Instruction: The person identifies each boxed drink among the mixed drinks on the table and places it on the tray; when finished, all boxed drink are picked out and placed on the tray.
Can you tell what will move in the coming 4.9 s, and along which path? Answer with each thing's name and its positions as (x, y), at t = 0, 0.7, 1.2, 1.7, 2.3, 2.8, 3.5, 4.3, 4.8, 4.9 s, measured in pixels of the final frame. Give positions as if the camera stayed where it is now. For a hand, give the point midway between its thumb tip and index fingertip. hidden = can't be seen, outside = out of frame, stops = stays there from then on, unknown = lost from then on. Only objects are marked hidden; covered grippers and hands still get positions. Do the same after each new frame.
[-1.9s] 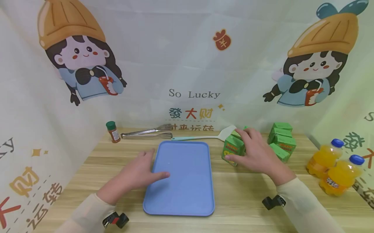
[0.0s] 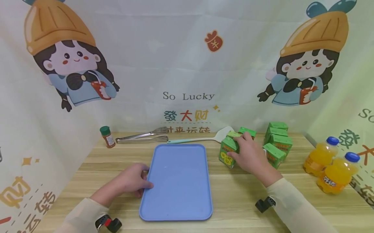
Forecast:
green drink carton with yellow flowers: (228, 152) (228, 153) (228, 153) (228, 153) (214, 146) (189, 144) (171, 145) (165, 145) stops
right hand: (224, 143) (222, 145) (221, 145) (220, 146) (207, 140) (182, 138) (166, 140) (160, 141) stops

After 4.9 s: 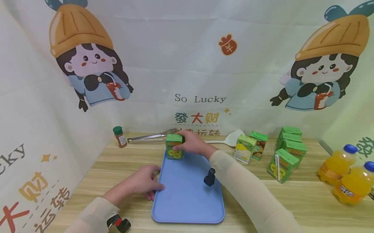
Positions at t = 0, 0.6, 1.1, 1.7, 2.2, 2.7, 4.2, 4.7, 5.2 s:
right hand: (169, 141) (172, 137) (175, 139) (196, 141) (217, 140) (230, 138) (235, 141) stops

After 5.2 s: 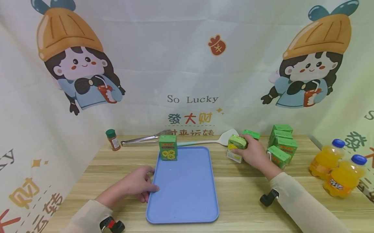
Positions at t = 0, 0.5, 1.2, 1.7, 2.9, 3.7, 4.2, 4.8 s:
yellow and white drink carton: (236, 149) (235, 150) (230, 150) (220, 151) (177, 157) (167, 160) stops
right hand: (228, 141) (228, 141) (223, 141) (212, 142) (172, 149) (161, 152) (161, 151) (165, 149)

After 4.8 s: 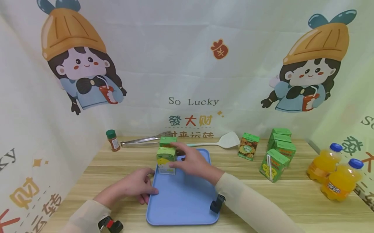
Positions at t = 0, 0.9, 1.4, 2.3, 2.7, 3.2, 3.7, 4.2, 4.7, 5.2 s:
green and brown drink carton: (248, 146) (248, 146) (248, 146) (248, 146) (248, 148) (248, 148) (249, 148) (241, 147) (224, 152) (206, 163)
right hand: (166, 150) (208, 130) (224, 128) (234, 133) (235, 135) (237, 140) (234, 141) (227, 139) (211, 143) (196, 155)

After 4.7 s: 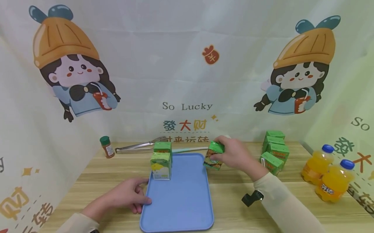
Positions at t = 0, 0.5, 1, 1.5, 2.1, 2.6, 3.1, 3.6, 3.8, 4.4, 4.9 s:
green and brown drink carton: (214, 156) (198, 168) (183, 176) (168, 181) (161, 182) stops
right hand: (206, 148) (191, 160) (176, 168) (162, 173) (154, 173) (152, 171) (152, 170) (167, 167) (179, 163) (210, 157) (236, 148)

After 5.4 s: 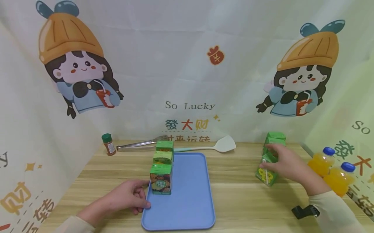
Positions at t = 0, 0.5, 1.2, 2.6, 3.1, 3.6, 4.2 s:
green drink carton with straw: (268, 170) (269, 170) (267, 168) (219, 160) (198, 155) (191, 154) (189, 154)
right hand: (253, 153) (256, 158) (255, 160) (211, 153) (191, 147) (184, 146) (181, 145)

